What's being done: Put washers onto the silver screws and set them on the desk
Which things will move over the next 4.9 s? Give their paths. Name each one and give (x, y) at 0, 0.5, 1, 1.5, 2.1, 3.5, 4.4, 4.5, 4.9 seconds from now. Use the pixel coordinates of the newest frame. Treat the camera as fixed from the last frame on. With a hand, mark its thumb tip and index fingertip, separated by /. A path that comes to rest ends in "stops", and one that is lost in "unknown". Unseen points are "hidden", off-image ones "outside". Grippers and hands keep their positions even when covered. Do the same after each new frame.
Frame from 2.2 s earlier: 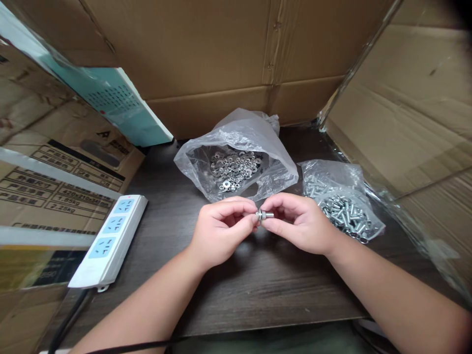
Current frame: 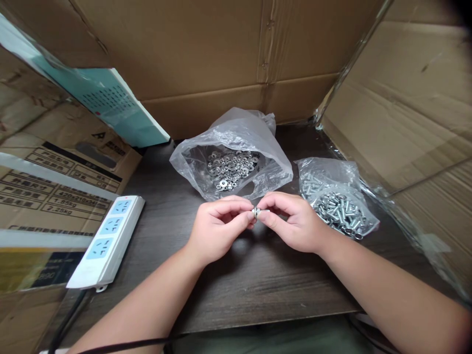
silver screw with washer and nut: (257, 212) (258, 213) (257, 215) (257, 211) (258, 219) (257, 222) (256, 217) (256, 217) (253, 221)
left hand: (258, 217)/(257, 215) (257, 218)/(259, 217) (255, 222)/(260, 219) (254, 216)/(253, 214) (252, 225)/(259, 221) (249, 223)/(262, 221) (252, 223)/(259, 215) (249, 222)/(257, 216) (245, 225)/(258, 218)
right hand: (259, 215)/(258, 217) (257, 204)/(263, 224) (258, 214)/(266, 228) (261, 217)/(259, 210) (258, 209)/(261, 221) (260, 224)/(262, 230) (257, 217)/(256, 226) (259, 219)/(257, 224) (253, 224)/(258, 230)

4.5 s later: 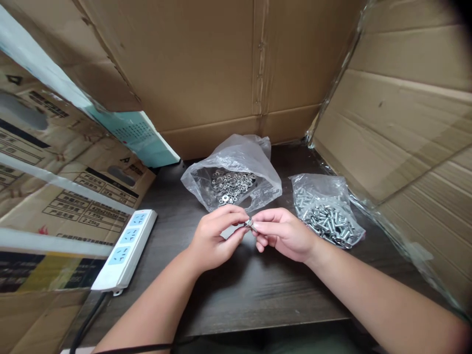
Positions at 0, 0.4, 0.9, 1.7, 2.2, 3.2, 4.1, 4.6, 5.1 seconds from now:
silver screw with washer and nut: (249, 224) (246, 228) (194, 224) (189, 220) (190, 218) (186, 219) (191, 224) stops
silver screw: hidden hidden hidden hidden hidden hidden (217, 231) (211, 219) (212, 218)
left hand: (246, 231)/(252, 225) (244, 234)/(254, 228) (189, 224)/(190, 223) (188, 221)/(188, 222) (189, 219)/(188, 220) (186, 221)/(183, 214) (222, 230)/(226, 229) (215, 225)/(218, 223) (216, 224)/(218, 221)
right hand: (253, 227)/(253, 233) (250, 233)/(255, 239) (255, 221)/(256, 228) (252, 226)/(250, 231) (257, 225)/(254, 230) (319, 224)/(322, 231) (213, 223)/(219, 229) (219, 197)/(221, 196) (222, 193)/(219, 196)

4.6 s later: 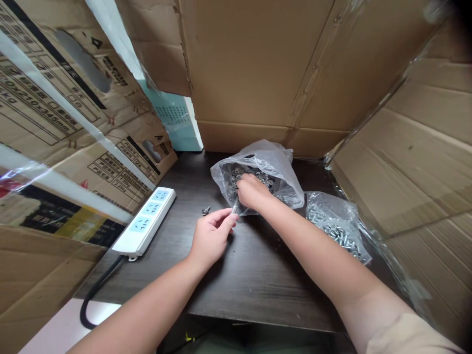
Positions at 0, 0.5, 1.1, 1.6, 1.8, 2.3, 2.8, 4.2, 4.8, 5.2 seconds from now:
silver screw: (235, 209) (235, 208) (234, 210) (235, 208) (235, 208) (243, 216) (244, 217) (273, 232) stops
flat silver washer: hidden hidden (235, 205) (236, 207) (235, 209) (243, 216) (244, 217) (271, 233) stops
left hand: (239, 215)/(238, 214) (240, 214)/(237, 213) (238, 212)/(240, 212) (238, 212)/(239, 215) (239, 213)/(240, 217) (248, 220)/(249, 221) (248, 222)/(249, 223) (275, 236)/(276, 247) (272, 230)/(268, 244) (271, 230)/(272, 242)
right hand: (238, 192)/(238, 191) (241, 188)/(236, 191) (242, 206)/(234, 207) (246, 207)/(241, 206) (252, 186)/(248, 191) (239, 200)/(240, 202) (240, 193)/(238, 194) (277, 233)/(271, 230) stops

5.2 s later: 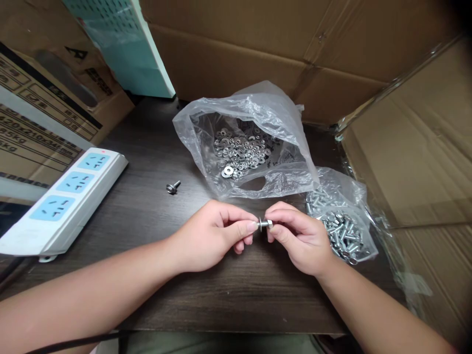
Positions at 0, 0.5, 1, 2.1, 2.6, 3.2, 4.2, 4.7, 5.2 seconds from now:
left hand: (262, 225)/(261, 240) (256, 226)/(265, 224) (253, 228)/(267, 220) (256, 226)/(266, 219) (256, 227)/(264, 222) (256, 228)/(264, 223) (256, 228)/(263, 221) (255, 230)/(264, 223) (255, 231)/(267, 225)
right hand: (271, 229)/(264, 222) (269, 228)/(262, 220) (265, 221)/(258, 225) (269, 223)/(260, 229) (267, 235)/(266, 218) (266, 242)/(268, 210) (263, 238)/(263, 235) (267, 233)/(264, 238) (269, 236)/(263, 233)

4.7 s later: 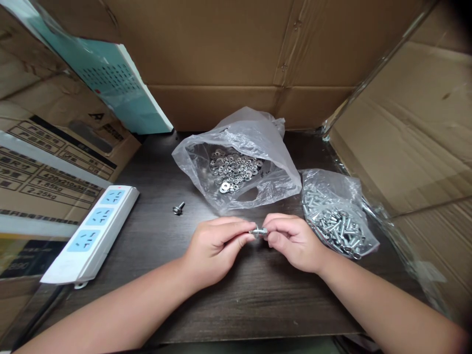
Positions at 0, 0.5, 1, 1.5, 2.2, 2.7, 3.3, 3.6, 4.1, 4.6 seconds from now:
right hand: (263, 239)/(263, 244) (264, 240)/(261, 239) (262, 247)/(260, 218) (261, 245)/(258, 228) (262, 243)/(261, 243) (263, 239)/(263, 242) (267, 229)/(273, 246) (265, 245)/(261, 231) (262, 245)/(259, 232) (264, 240)/(259, 228)

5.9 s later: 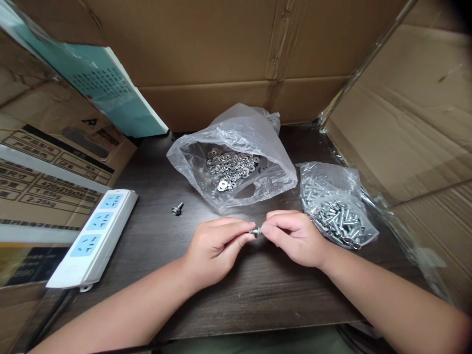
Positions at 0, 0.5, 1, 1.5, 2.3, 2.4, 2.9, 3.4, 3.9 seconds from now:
right hand: (262, 230)/(268, 243) (262, 230)/(266, 245) (261, 236)/(259, 240) (260, 236)/(260, 240) (260, 241)/(256, 228) (259, 240)/(255, 231) stops

